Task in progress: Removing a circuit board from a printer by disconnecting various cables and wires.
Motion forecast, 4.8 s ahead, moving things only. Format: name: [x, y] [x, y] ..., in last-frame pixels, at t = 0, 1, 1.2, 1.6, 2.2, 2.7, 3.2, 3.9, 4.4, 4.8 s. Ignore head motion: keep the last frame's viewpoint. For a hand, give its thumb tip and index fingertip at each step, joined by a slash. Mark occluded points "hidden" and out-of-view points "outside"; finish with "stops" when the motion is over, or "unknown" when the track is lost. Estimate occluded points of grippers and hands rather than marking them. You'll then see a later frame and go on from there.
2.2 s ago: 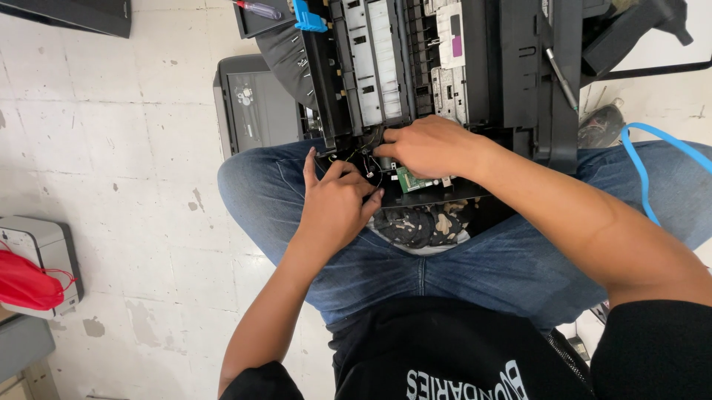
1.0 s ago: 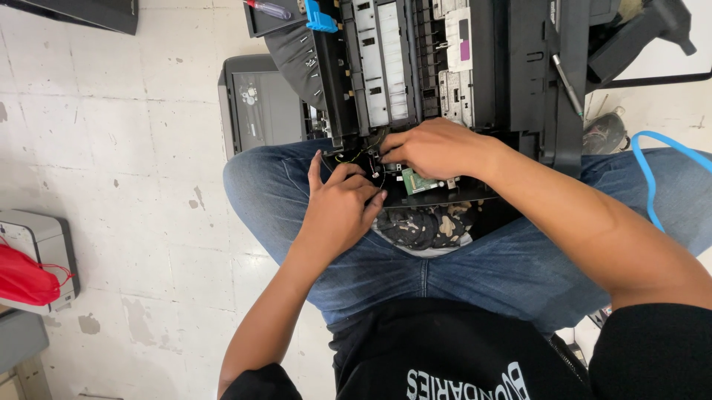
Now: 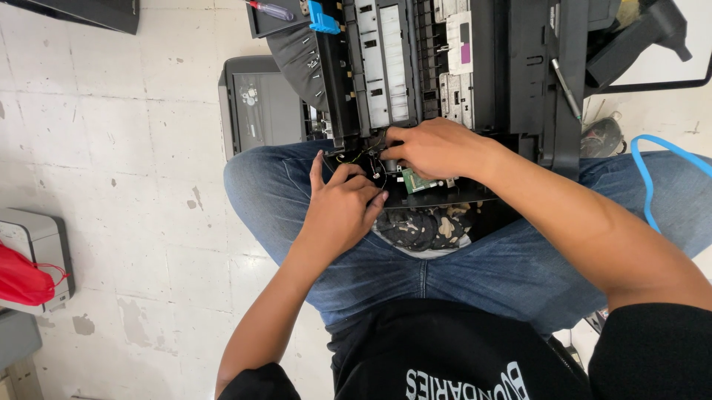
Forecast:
green circuit board: [424, 179] [419, 75] [442, 82] stops
left hand: [384, 195]/[376, 194] [400, 220]/[378, 191] [393, 228]/[383, 190] [396, 230]/[385, 191] [398, 229]/[387, 192] [397, 227]/[386, 191] [396, 225]/[386, 193] [394, 219]/[380, 193] [360, 208]/[350, 190] [372, 161]/[376, 161]
right hand: [409, 155]/[395, 157] [415, 87]/[412, 85] [401, 155]/[399, 152] [397, 158]/[404, 156] [402, 157]/[403, 160] [406, 159]/[405, 157] [405, 155]/[401, 151] [401, 165]/[401, 162] [402, 162]/[400, 157] [406, 158]/[403, 148]

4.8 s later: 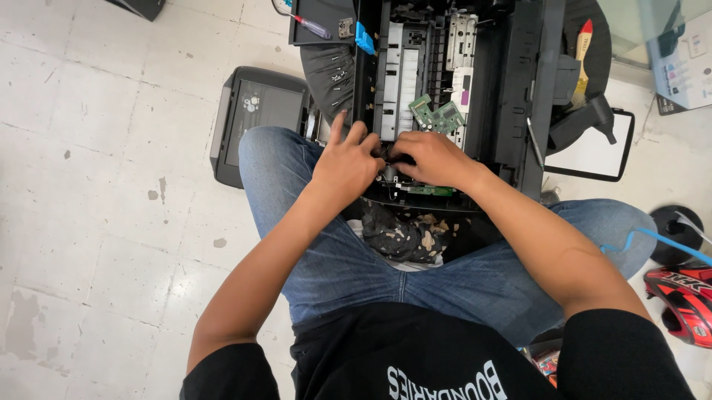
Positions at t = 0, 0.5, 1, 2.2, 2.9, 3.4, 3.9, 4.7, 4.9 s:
green circuit board: [437, 117] [437, 117] [437, 117] [430, 115] [420, 122] [399, 159] [392, 164] [398, 143] [403, 139]
left hand: [370, 164]/[374, 164] [369, 181]/[362, 173] [386, 225]/[375, 171] [387, 178]/[394, 162] [379, 185]/[370, 172] [388, 207]/[362, 183] [384, 232]/[380, 191] [371, 164]/[365, 135] [379, 169]/[381, 142]
right hand: [400, 167]/[399, 158] [408, 167]/[404, 158] [401, 190]/[393, 187] [460, 122]/[442, 80] [428, 149]/[431, 115] [412, 184]/[412, 152] [403, 190]/[403, 158] [404, 171]/[404, 135] [411, 166]/[412, 129]

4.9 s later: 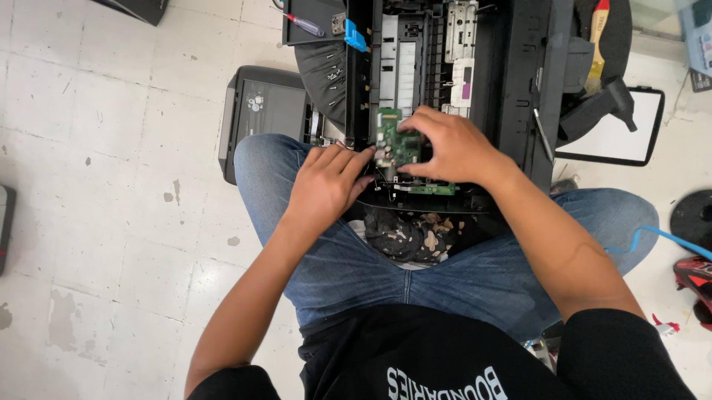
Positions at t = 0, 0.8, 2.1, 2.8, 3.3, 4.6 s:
green circuit board: [398, 141] [408, 147] [396, 150] [389, 153] [386, 148] [415, 120]
thin wire with white connector: hidden [381, 174] [377, 167] [376, 169] [374, 167] [368, 151]
left hand: [372, 175]/[372, 148] [375, 178]/[370, 170] [379, 171]/[369, 168] [377, 172]/[368, 169] [376, 170]/[367, 167] [363, 154]/[359, 149]
right hand: [405, 170]/[405, 132] [414, 176]/[418, 139] [395, 174]/[407, 142] [396, 172]/[402, 148] [395, 165]/[393, 142] [415, 135]/[423, 119]

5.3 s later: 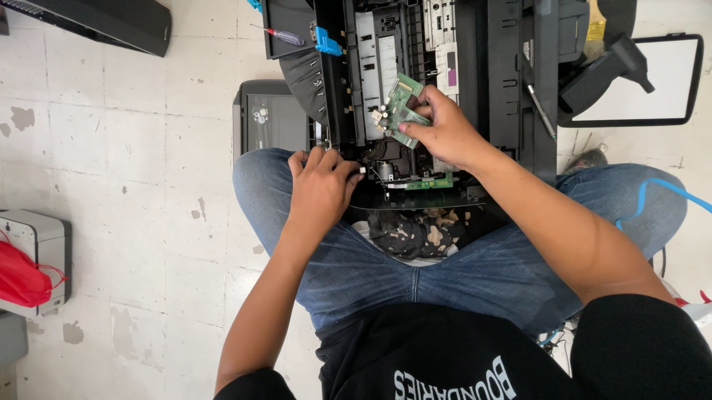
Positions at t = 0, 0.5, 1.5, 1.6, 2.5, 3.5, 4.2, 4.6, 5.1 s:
green circuit board: [402, 112] [389, 139] [382, 159] [382, 159] [382, 154] [387, 152] stops
thin wire with white connector: [362, 170] [367, 185] [367, 181] [367, 180] [366, 178] [366, 176] [370, 176] [373, 179] [374, 172]
left hand: [357, 175]/[353, 168] [363, 190]/[357, 184] [367, 186]/[357, 183] [367, 186]/[357, 182] [366, 182]/[359, 180] [366, 177]/[359, 176] [368, 180]/[362, 176] [367, 195]/[366, 181] [375, 177]/[369, 168]
right hand: [402, 128]/[409, 109] [396, 153]/[394, 134] [388, 170]/[385, 156] [388, 171]/[384, 156] [392, 162]/[386, 146] [393, 160]/[387, 145] [391, 164]/[389, 147] [396, 157]/[395, 141] [395, 160]/[391, 144]

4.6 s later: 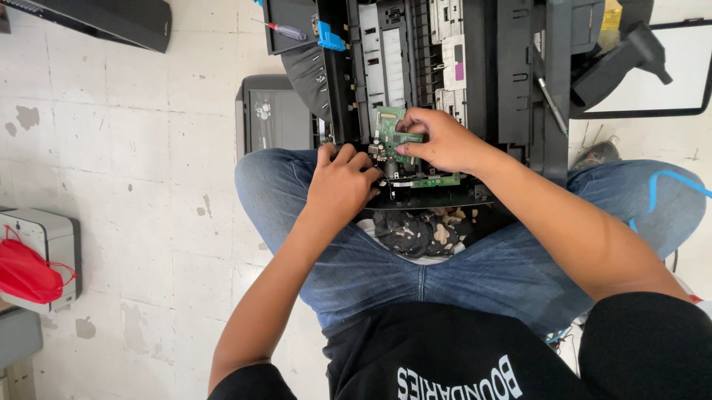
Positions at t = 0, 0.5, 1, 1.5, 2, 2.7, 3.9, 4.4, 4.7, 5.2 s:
green circuit board: [396, 138] [396, 143] [393, 141] [390, 141] [390, 141] [389, 140] [381, 141] stops
left hand: [373, 190]/[373, 176] [381, 171]/[375, 163] [377, 168]/[376, 164] [377, 170]/[375, 164] [376, 168]/[376, 165] [380, 168]/[377, 157] [384, 164]/[369, 157] stops
right hand: [403, 151]/[402, 135] [402, 154]/[398, 137] [398, 147]/[395, 137] [394, 148]/[393, 139] [392, 146]/[393, 141] [383, 139]/[392, 134] [398, 160]/[378, 123] [395, 167]/[380, 126] stops

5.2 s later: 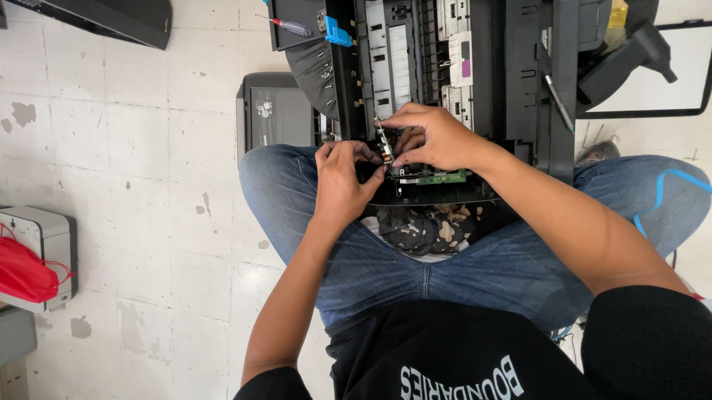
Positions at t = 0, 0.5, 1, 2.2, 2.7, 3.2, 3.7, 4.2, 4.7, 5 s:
green circuit board: [384, 142] [384, 143] [386, 142] [388, 141] [386, 134] [389, 127] [401, 122] [405, 120] [402, 130] [401, 130]
right hand: [396, 164]/[382, 123] [397, 165]/[380, 126] [398, 165]/[383, 124] [400, 162]/[383, 122] [401, 161]/[384, 121] [411, 152]/[388, 115] [420, 150]/[398, 112] [405, 149]/[405, 104] [404, 157]/[408, 117] [401, 159]/[404, 117]

